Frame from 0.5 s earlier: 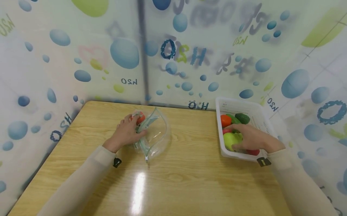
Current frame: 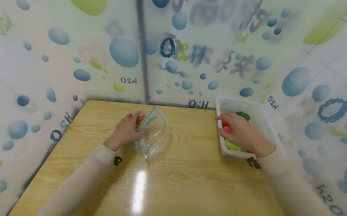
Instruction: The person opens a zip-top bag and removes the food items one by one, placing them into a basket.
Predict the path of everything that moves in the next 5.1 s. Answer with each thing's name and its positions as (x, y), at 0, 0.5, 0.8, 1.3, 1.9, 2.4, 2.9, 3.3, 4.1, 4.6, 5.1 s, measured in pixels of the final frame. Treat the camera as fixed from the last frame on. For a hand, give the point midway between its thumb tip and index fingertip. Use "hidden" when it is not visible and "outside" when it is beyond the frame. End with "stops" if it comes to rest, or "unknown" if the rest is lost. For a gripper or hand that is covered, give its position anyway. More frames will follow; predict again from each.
orange persimmon: (140, 117) (140, 117) (140, 117) (151, 128) (150, 132) (152, 132) (180, 127) (224, 119) (248, 125) (252, 127) (252, 127)
left hand: (140, 121) (141, 122) (141, 123) (143, 123) (141, 127) (136, 129) (134, 130) (134, 131) (133, 130) (138, 129) (141, 130)
right hand: (213, 125) (155, 136) (154, 141) (153, 130) (146, 128) (147, 132) (173, 128) (216, 119) (244, 125) (191, 116) (147, 132)

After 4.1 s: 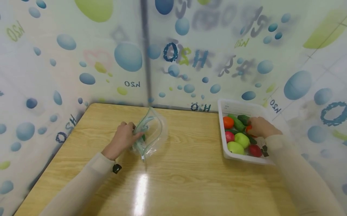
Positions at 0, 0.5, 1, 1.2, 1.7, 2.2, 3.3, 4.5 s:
clear zip-top bag: (150, 133) (152, 134) (152, 135) (154, 134) (156, 135) (157, 135) (155, 132) (150, 129)
dark green lime: (143, 137) (143, 137) (143, 137) (143, 137) (154, 137) (156, 138) (179, 128) (238, 123)
left hand: (136, 132) (141, 131) (144, 132) (144, 132) (143, 130) (144, 131) (141, 128) (135, 125)
right hand: (246, 128) (194, 119) (150, 135) (153, 136) (150, 137) (151, 137) (174, 129) (234, 126)

